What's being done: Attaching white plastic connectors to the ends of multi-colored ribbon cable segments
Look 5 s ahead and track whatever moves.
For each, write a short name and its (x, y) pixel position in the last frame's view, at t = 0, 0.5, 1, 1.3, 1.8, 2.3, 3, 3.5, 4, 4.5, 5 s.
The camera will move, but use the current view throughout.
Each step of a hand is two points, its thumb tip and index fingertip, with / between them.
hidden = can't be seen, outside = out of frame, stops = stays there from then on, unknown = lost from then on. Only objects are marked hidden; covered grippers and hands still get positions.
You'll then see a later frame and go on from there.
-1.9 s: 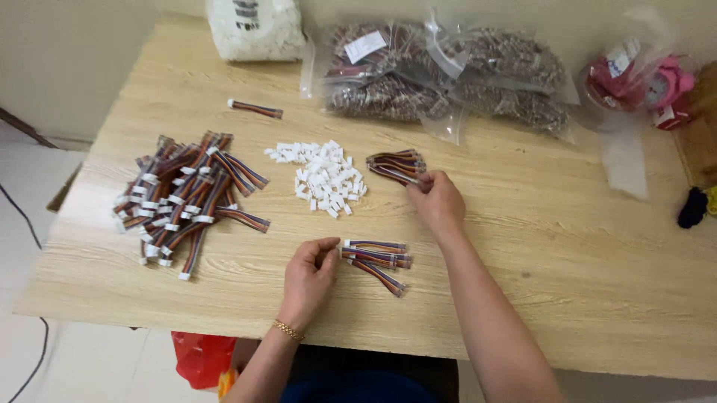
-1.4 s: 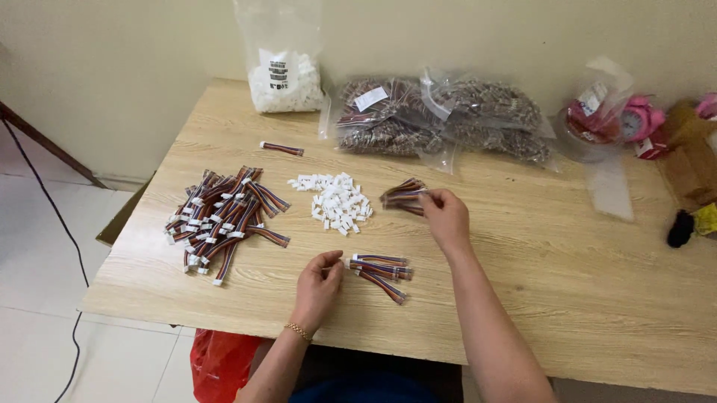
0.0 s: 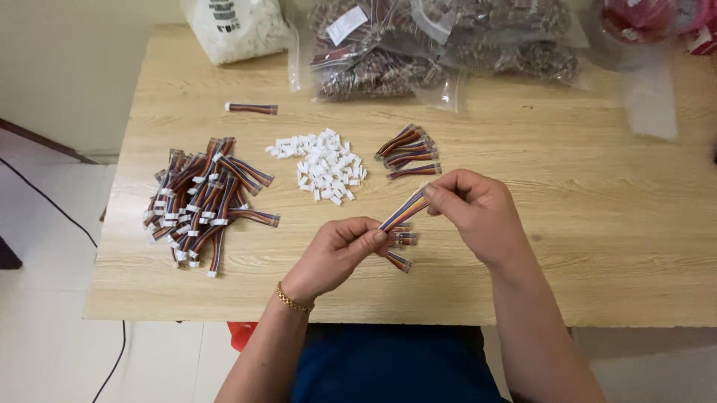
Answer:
multi-colored ribbon cable segment: (404, 210) (389, 207) (393, 211) (389, 212) (379, 244) (376, 211) (378, 216) (373, 213) (379, 231) stops
left hand: (387, 234)/(398, 240) (397, 217)/(407, 221) (377, 232)/(388, 240) (373, 228)/(383, 236) (376, 247)/(370, 253) (368, 218)/(368, 204) (371, 210)/(373, 207) (351, 199)/(376, 203) (382, 228)/(386, 228) (335, 207)/(337, 203) (336, 209)/(333, 210)
right hand: (428, 191)/(428, 195) (397, 202)/(397, 204) (418, 186)/(422, 191) (416, 199)/(419, 179) (384, 236)/(386, 248) (385, 215)/(382, 221) (374, 221)/(371, 229) (377, 217)/(374, 224) (383, 239)/(382, 246) (380, 233)/(379, 239) (375, 232)/(374, 237)

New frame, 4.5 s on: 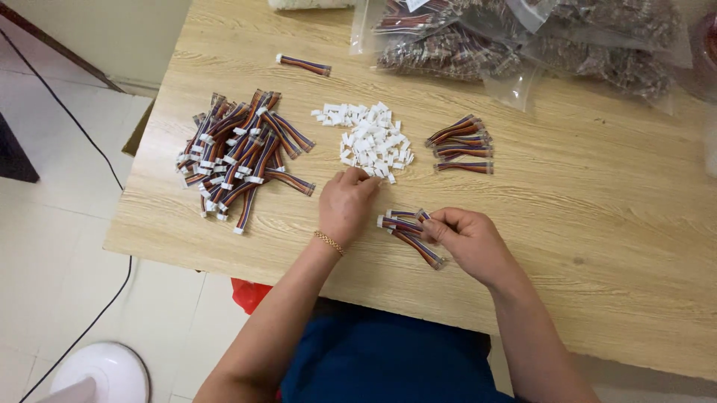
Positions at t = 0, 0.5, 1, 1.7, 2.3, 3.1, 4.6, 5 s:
multi-colored ribbon cable segment: (426, 221) (421, 220) (422, 222) (425, 222) (424, 226) (425, 235) stops
white plastic connector: hidden hidden hidden (388, 189) (409, 218) (409, 224) stops
left hand: (376, 186)/(378, 183) (374, 187)/(370, 188) (385, 185)/(387, 183) (385, 194)/(391, 186) (402, 215)/(405, 207) (403, 217)/(414, 210) stops
right hand: (425, 224)/(421, 229) (420, 222)/(416, 227) (420, 226)/(417, 229) (424, 225)/(421, 232) (422, 230)/(420, 239) (428, 246)/(426, 254) stops

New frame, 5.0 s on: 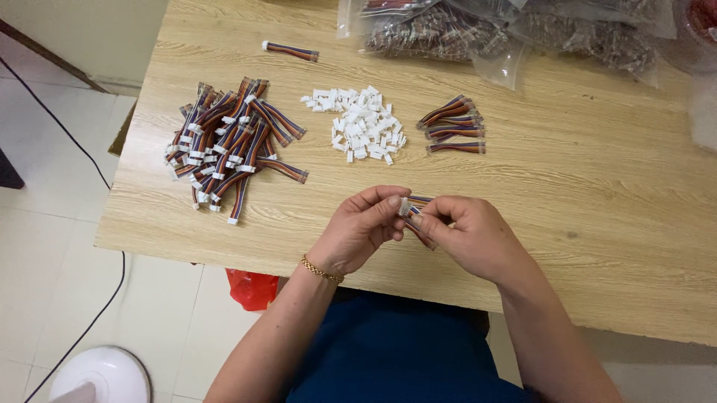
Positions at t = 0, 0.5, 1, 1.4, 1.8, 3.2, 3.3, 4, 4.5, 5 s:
right hand: (419, 224)/(418, 234) (417, 224)/(421, 236) (421, 224)/(421, 234) (420, 222)/(424, 235) (418, 220)/(424, 232) (421, 223)/(424, 236) (422, 223)/(426, 237) (425, 221)/(426, 230) (424, 218)/(424, 228) (419, 212)/(415, 218)

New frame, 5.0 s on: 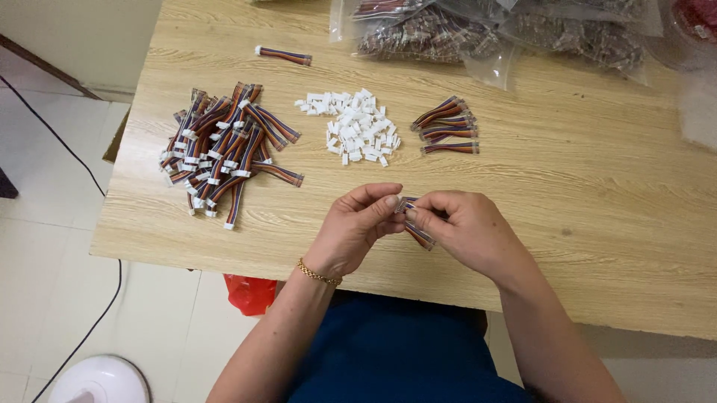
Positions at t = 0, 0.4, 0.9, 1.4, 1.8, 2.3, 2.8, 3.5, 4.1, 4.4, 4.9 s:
right hand: (413, 213)/(410, 219) (418, 215)/(414, 222) (426, 214)/(424, 222) (424, 217)/(424, 224) (422, 213)/(426, 224) (423, 220)/(421, 229) (421, 216)/(418, 224) (419, 215)/(421, 225) (418, 214)/(418, 224) (414, 218)/(416, 230) (418, 214)/(418, 224)

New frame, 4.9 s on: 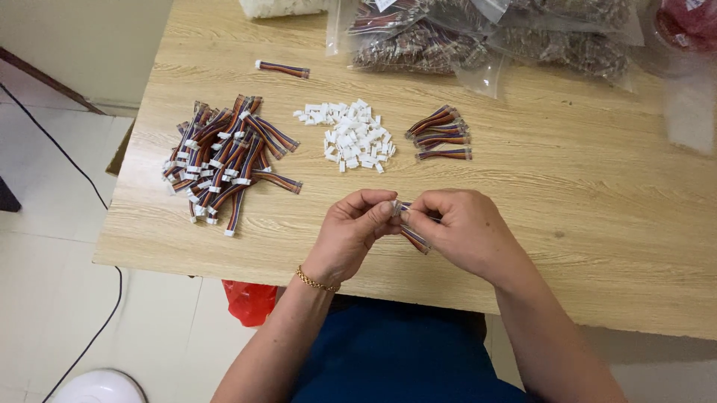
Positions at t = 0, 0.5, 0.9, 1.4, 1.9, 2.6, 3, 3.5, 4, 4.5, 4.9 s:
multi-colored ribbon cable segment: (404, 209) (404, 207) (398, 205) (398, 207) (403, 206) (395, 203) (397, 204) (402, 204) (402, 201) (424, 206) (424, 206)
white plastic connector: (395, 208) (394, 207) (393, 201) (394, 202) (400, 202) (391, 196) (396, 197) (397, 195) (396, 199) (390, 197) (385, 196)
left hand: (390, 204)/(394, 196) (389, 205)/(393, 196) (386, 200)/(390, 193) (387, 204)/(390, 195) (395, 206)/(396, 195) (387, 197)/(388, 185) (392, 198)/(394, 190) (392, 195)/(396, 189) (393, 201)/(397, 196) (385, 198)/(382, 188) (380, 209)/(381, 194)
right hand: (411, 216)/(412, 225) (411, 217)/(410, 226) (405, 210)/(409, 223) (408, 212)/(412, 222) (413, 209)/(415, 221) (406, 204)/(406, 214) (407, 204)/(414, 217) (409, 204)/(415, 219) (402, 203)/(405, 218) (468, 164)/(475, 153) (459, 166)/(469, 158)

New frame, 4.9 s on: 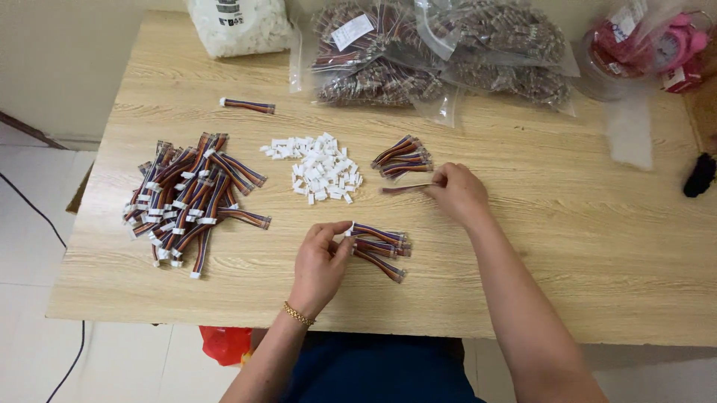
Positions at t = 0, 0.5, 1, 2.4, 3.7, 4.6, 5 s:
multi-colored ribbon cable segment: (409, 187) (403, 218) (401, 242) (410, 245) (381, 262) (382, 244) (384, 232)
left hand: (349, 241)/(350, 225) (407, 227)/(405, 198) (397, 243)/(405, 243) (397, 264)/(405, 268) (369, 256)/(376, 259) (377, 239)/(384, 242) (384, 226)/(387, 220)
right hand: (425, 193)/(434, 184) (422, 217)/(426, 208) (412, 216)/(414, 216) (436, 211)/(435, 214) (406, 254)/(407, 265) (394, 241)/(392, 253) (392, 228)/(392, 238)

